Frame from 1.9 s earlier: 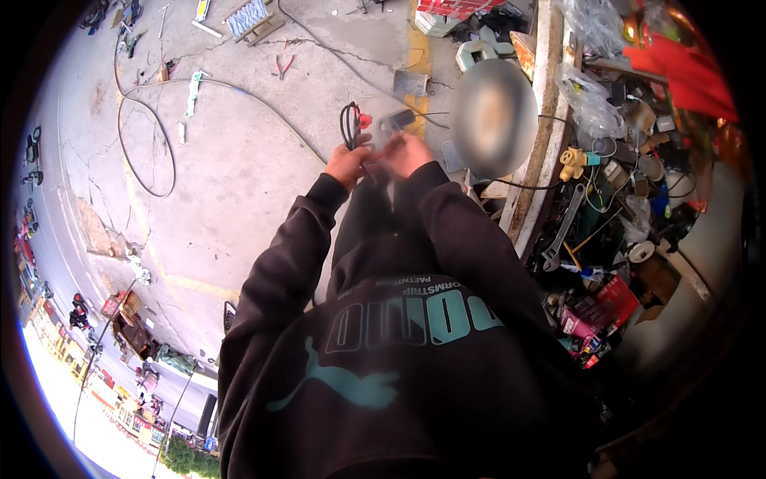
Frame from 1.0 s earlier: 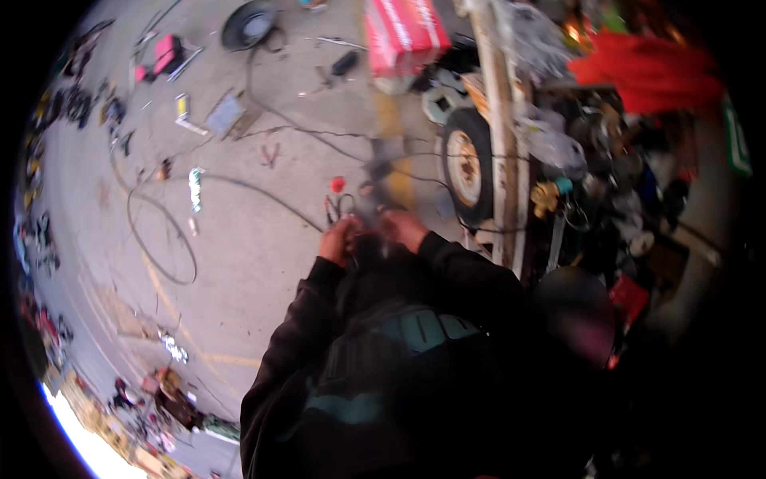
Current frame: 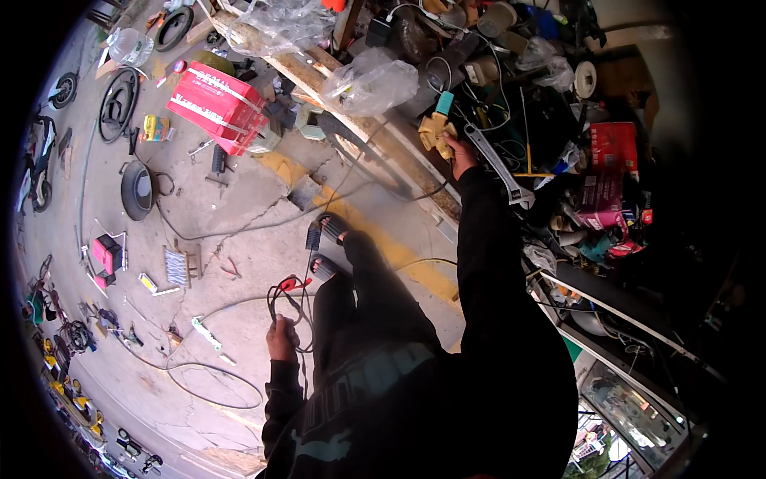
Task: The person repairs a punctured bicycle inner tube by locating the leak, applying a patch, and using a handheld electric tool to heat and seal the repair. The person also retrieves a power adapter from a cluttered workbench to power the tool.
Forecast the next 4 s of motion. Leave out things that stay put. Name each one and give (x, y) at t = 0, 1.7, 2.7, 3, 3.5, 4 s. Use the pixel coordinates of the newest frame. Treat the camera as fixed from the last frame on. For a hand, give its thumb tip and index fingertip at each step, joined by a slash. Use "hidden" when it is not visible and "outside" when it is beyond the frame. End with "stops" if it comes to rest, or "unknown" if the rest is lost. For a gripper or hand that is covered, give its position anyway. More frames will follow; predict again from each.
red handheld electric tool with black cord: (288, 285) (222, 317) (204, 285) (203, 320) (199, 422) (224, 420)
black power adapter brick: (314, 237) (242, 306) (236, 289) (247, 275) (252, 252) (247, 263)
yellow extension socket with teal charger: (436, 131) (311, 206) (308, 190) stops
left hand: (278, 315)/(289, 324) (216, 366)/(226, 368) (213, 321)/(223, 320) (212, 362)/(220, 355) (207, 468)/(204, 456) (228, 472)/(227, 462)
right hand: (445, 136)/(443, 134) (318, 204)/(320, 206) (240, 309)/(227, 302) (227, 310)/(224, 308) (236, 285)/(239, 274) (193, 311)/(203, 307)

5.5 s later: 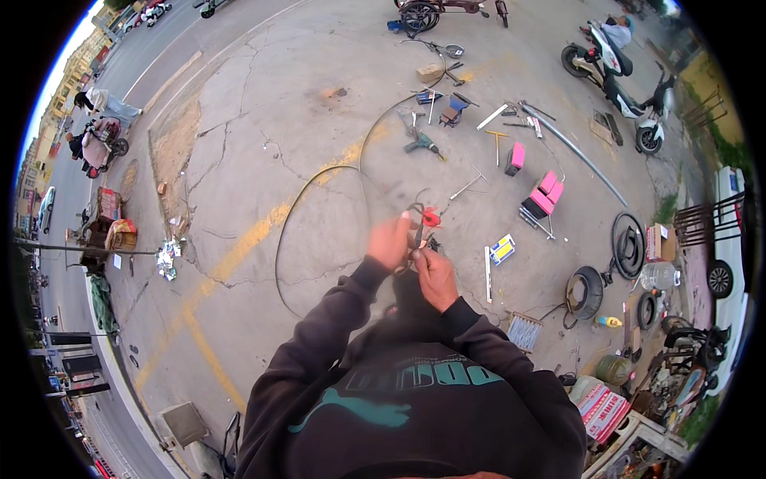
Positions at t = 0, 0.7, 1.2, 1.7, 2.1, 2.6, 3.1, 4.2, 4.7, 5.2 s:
red handheld electric tool with black cord: (431, 218) (354, 52) (341, 59) (349, 44) (386, 26) (373, 33) (372, 20) (410, 37) (390, 5) (395, 51)
left hand: (403, 216)/(414, 234) (319, 42)/(331, 51) (309, 57)/(314, 66) (339, 42)/(345, 47) (359, 26)/(361, 32) (360, 26)/(360, 32) (366, 17)/(369, 24) (370, 43)/(368, 47) (332, 39)/(336, 42) (325, 57)/(327, 56)
right hand: (417, 253)/(417, 259) (451, 185)/(459, 200) (378, 140)/(380, 149) (383, 134)/(384, 149) (390, 115)/(390, 128) (384, 92)/(384, 101) (392, 112)/(393, 121) (426, 69)/(416, 67) (389, 15)/(394, 21) (390, 62)/(390, 65)

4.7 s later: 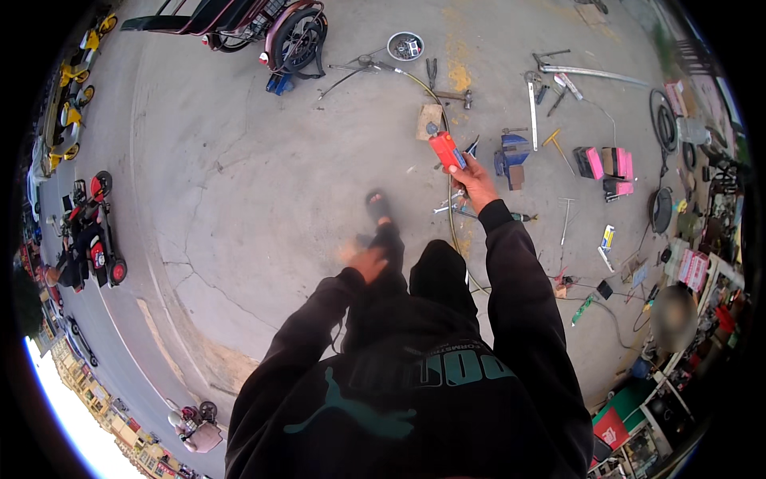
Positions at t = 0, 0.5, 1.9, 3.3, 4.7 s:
red handheld electric tool with black cord: (446, 151) (403, 133) (395, 119) (395, 119) hidden
left hand: (384, 262)/(382, 250) (374, 260)/(359, 248) (315, 190)/(297, 199) (520, 291)/(515, 282) (648, 332)/(645, 332)
right hand: (453, 166)/(452, 156) (404, 148)/(406, 150) (431, 264)/(430, 267) (485, 382)/(484, 381) (606, 386)/(604, 387)

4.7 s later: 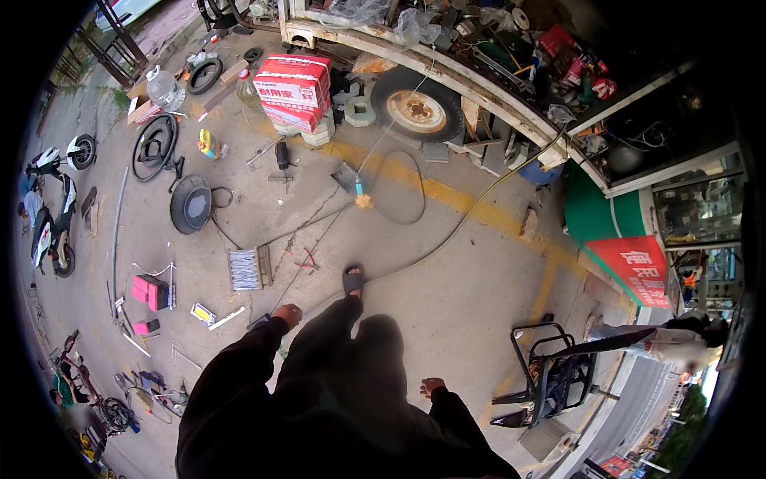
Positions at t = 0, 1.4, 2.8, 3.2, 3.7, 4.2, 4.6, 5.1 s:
yellow extension socket with teal charger: (364, 200) (364, 200) (364, 200) (362, 200) (368, 211) (344, 242) (335, 283) (312, 287)
small black phone with white cable: hidden (415, 11) (326, 153) (319, 160) stops
left hand: (299, 313)/(299, 319) (452, 264)/(453, 269) (384, 204)/(376, 211) (373, 199)/(361, 211) (381, 205)/(372, 222) (354, 228)/(352, 251) (344, 268)/(342, 290) (324, 273)/(322, 292)
right hand: (422, 379)/(420, 383) (415, 17)/(415, 6) (330, 152)/(327, 141) (322, 160)/(317, 149) (360, 154)/(362, 144) (376, 206)/(369, 203) (366, 230)/(361, 229) (336, 243)/(319, 241)

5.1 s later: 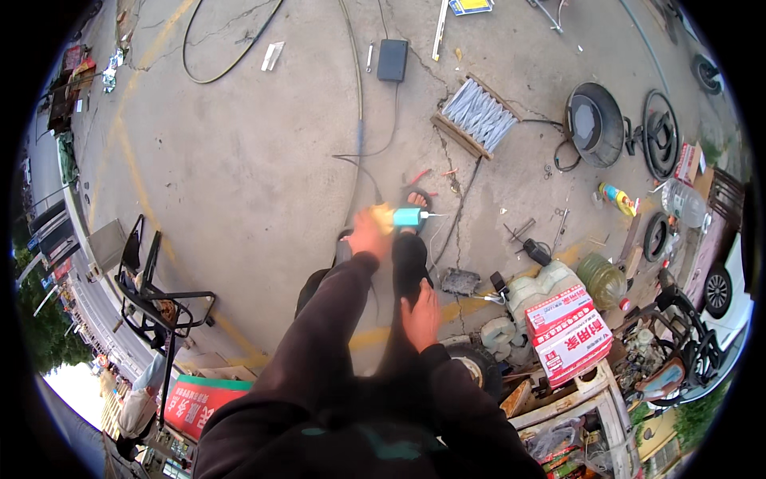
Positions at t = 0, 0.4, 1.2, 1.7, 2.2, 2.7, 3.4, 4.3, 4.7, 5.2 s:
yellow extension socket with teal charger: (383, 218) (389, 170) (395, 164) (395, 164) hidden hidden hidden hidden hidden hidden
left hand: (388, 235)/(368, 212) (391, 187)/(378, 169) (163, 208)/(165, 209) (135, 171)/(139, 172) (149, 30)/(148, 41) unknown
right hand: (406, 300)/(427, 280) (398, 280)/(426, 258) (335, 92)/(361, 87) (361, 110)/(381, 115) unknown

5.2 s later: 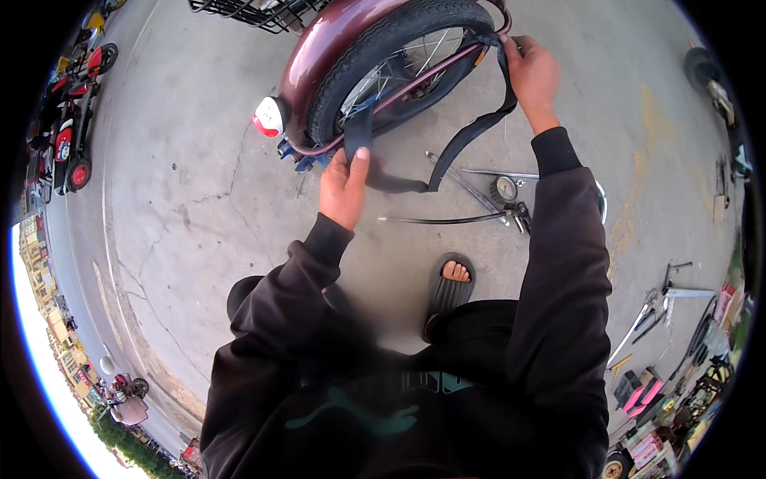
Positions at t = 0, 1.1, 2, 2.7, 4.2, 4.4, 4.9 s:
black bicycle inner tube: (431, 183) (432, 224) (472, 152) (482, 193) (357, 160) (365, 164) (398, 185)
left hand: (363, 153)/(369, 153) (381, 211)/(407, 225) (422, 114)/(424, 89) (429, 168)/(459, 152) (260, 147)/(284, 142) (269, 152)/(294, 149) (338, 231)/(340, 229)
right hand: (504, 38)/(512, 47) (452, 220)/(455, 206) (505, 185)/(473, 173) (527, 246)/(512, 228) (339, 233)/(348, 213) (348, 232)/(349, 219) (377, 253)/(374, 244)

